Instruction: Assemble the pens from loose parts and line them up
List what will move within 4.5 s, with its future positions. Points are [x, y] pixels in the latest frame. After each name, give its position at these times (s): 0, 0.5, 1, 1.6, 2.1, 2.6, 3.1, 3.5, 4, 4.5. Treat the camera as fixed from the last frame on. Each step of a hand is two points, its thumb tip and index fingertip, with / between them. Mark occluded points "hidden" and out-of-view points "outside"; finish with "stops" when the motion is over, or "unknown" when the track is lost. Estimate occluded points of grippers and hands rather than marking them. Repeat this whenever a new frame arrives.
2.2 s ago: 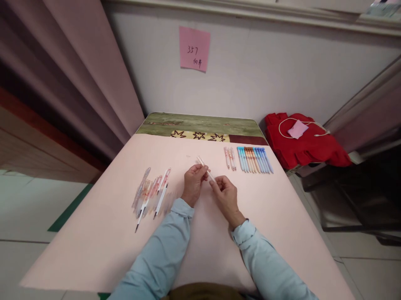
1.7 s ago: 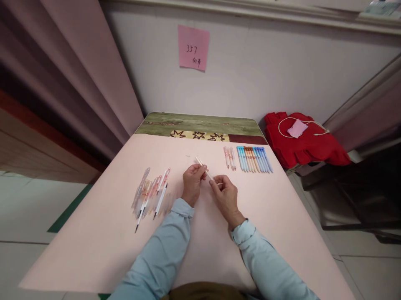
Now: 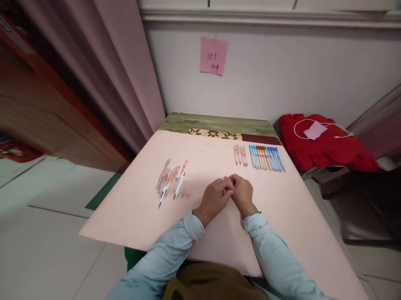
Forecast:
white pen refill: hidden hidden hidden hidden hidden hidden hidden [174, 181] [183, 179] [207, 167]
translucent pen tip section: hidden hidden hidden hidden hidden hidden hidden hidden [202, 186] [219, 176]
left hand: [231, 191]/[232, 191] [173, 182]/[173, 183] [172, 183]/[174, 184] [180, 178]/[180, 181] [179, 184]/[178, 186] [180, 179]/[181, 180] [181, 176]/[180, 178] [173, 170]/[172, 177] [183, 171]/[184, 175] [205, 161]/[204, 163]
right hand: [228, 179]/[229, 185] [228, 179]/[229, 185] [228, 179]/[229, 186] [228, 179]/[229, 186] [227, 179]/[230, 186] [228, 179]/[229, 185] [228, 179]/[230, 186] [189, 196]/[196, 181] [205, 191]/[202, 187] [224, 176]/[222, 175]

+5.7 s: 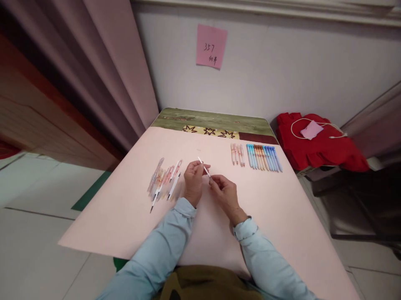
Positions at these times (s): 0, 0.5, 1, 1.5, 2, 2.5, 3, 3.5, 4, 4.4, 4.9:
white pen refill: [205, 168] [219, 174] [223, 173] [222, 174] [223, 173] [221, 174] [219, 174] [218, 174] [219, 174] [215, 170] [211, 170]
translucent pen tip section: [211, 180] [217, 183] [222, 184] [222, 185] [221, 184] [221, 185] [220, 185] [220, 185] [221, 185] [218, 179] [215, 178]
pink patterned pen barrel: hidden hidden hidden hidden hidden hidden hidden hidden [207, 161] [200, 155] [203, 156]
left hand: [204, 165]/[203, 165] [198, 164]/[205, 165] [183, 178]/[181, 178] [159, 177]/[157, 177] [162, 173]/[164, 174] [140, 173]/[141, 174] [157, 176]/[155, 177] [171, 175]/[170, 177] [210, 160]/[207, 161] [203, 154]/[202, 156] [204, 154]/[205, 157]
right hand: [211, 182]/[209, 179] [220, 175]/[216, 175] [224, 175]/[222, 176] [223, 176]/[222, 178] [223, 175]/[220, 175] [221, 177]/[221, 174] [219, 179]/[220, 175] [220, 178]/[220, 175] [221, 178]/[221, 174] [217, 176]/[216, 173] [214, 178]/[213, 175]

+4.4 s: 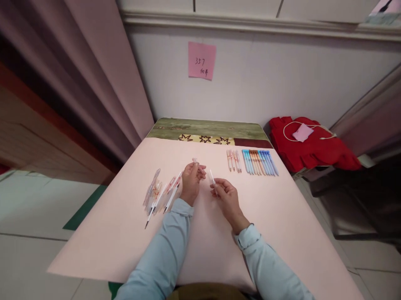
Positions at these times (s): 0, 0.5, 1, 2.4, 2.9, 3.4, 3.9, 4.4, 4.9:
translucent pen tip section: [216, 188] [213, 188] [219, 182] [220, 181] [220, 182] [217, 181] [216, 180] stops
pink patterned pen barrel: [197, 165] [200, 165] [207, 169] stops
left hand: [199, 163]/[199, 166] [201, 164]/[202, 166] [210, 168]/[209, 168] stops
right hand: [215, 185]/[214, 182] [212, 187]/[211, 184] [218, 182]/[220, 181] [225, 179]/[220, 185] [219, 181]/[219, 183] [221, 180]/[217, 187] [218, 182]/[216, 185] [220, 181]/[216, 188] [216, 183]/[215, 189]

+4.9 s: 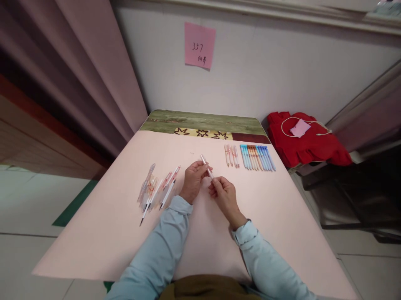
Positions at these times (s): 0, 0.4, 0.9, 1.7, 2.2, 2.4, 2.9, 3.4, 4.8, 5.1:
translucent pen tip section: [212, 177] [214, 175] [215, 174] [229, 164] [220, 168] [220, 166] [222, 166] [221, 165] hidden hidden
pink patterned pen barrel: [206, 165] [209, 164] [211, 160] [224, 149] [214, 152] [214, 150] [217, 152] [214, 150] [225, 150] [227, 150]
left hand: [209, 165]/[208, 165] [212, 167]/[211, 167] [216, 161]/[211, 163] [229, 152]/[224, 152] [217, 153]/[216, 156] [217, 151]/[217, 155] [220, 152]/[219, 155] [217, 150]/[217, 153] [228, 154]/[227, 153] [228, 156]/[228, 153]
right hand: [214, 179]/[212, 185] [215, 177]/[215, 183] [241, 174]/[230, 174] [235, 170]/[227, 172] [223, 172]/[219, 177] [222, 171]/[219, 176] [223, 173]/[222, 172] [226, 172]/[221, 171] [238, 175]/[233, 179] [237, 176]/[232, 180]

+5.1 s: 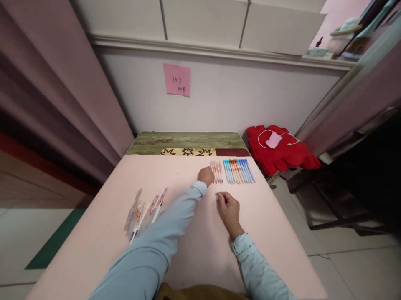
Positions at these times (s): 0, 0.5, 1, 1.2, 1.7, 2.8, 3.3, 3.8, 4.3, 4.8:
white pen refill: hidden [154, 222] [154, 222] [154, 222] hidden hidden [177, 196] [193, 212] [191, 212] [147, 193]
left hand: [212, 174]/[213, 170] [156, 205]/[157, 204] [142, 214]/[141, 214] [149, 208]/[150, 208] [166, 201]/[163, 203] [159, 197]/[160, 197] [179, 185]/[177, 188] [199, 202]/[199, 205] [197, 201]/[196, 205] [158, 191]/[156, 189]
right hand: [220, 194]/[217, 197] [219, 198]/[217, 200] [201, 198]/[200, 199] [202, 199]/[200, 200] [202, 199]/[200, 200] [203, 197]/[202, 202] [208, 192]/[205, 194] [211, 190]/[208, 189] stops

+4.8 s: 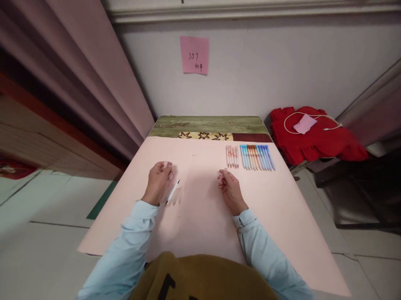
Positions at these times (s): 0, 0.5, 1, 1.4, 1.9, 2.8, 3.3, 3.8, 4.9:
white pen refill: [164, 167] [172, 176] [180, 184] [186, 191] [200, 190] [197, 173] [201, 173] [213, 174] [214, 178]
pink patterned pen barrel: [170, 181] [170, 181] [170, 181] [170, 181] [170, 181] [170, 181] [170, 181] [170, 181] [193, 170]
left hand: [174, 167]/[172, 166] [180, 196]/[174, 197] [181, 194]/[179, 196] [190, 190]/[190, 193] [214, 183]/[208, 189] [197, 162]/[198, 161] [203, 164]/[205, 164] [208, 177]/[209, 176] [198, 174]/[197, 173]
right hand: [225, 171]/[221, 173] [225, 171]/[221, 174] [224, 172]/[220, 173] [221, 177]/[219, 180] [211, 182]/[212, 182] [208, 186]/[207, 190] [208, 186]/[208, 189] [215, 180]/[212, 180] [214, 181]/[210, 180]

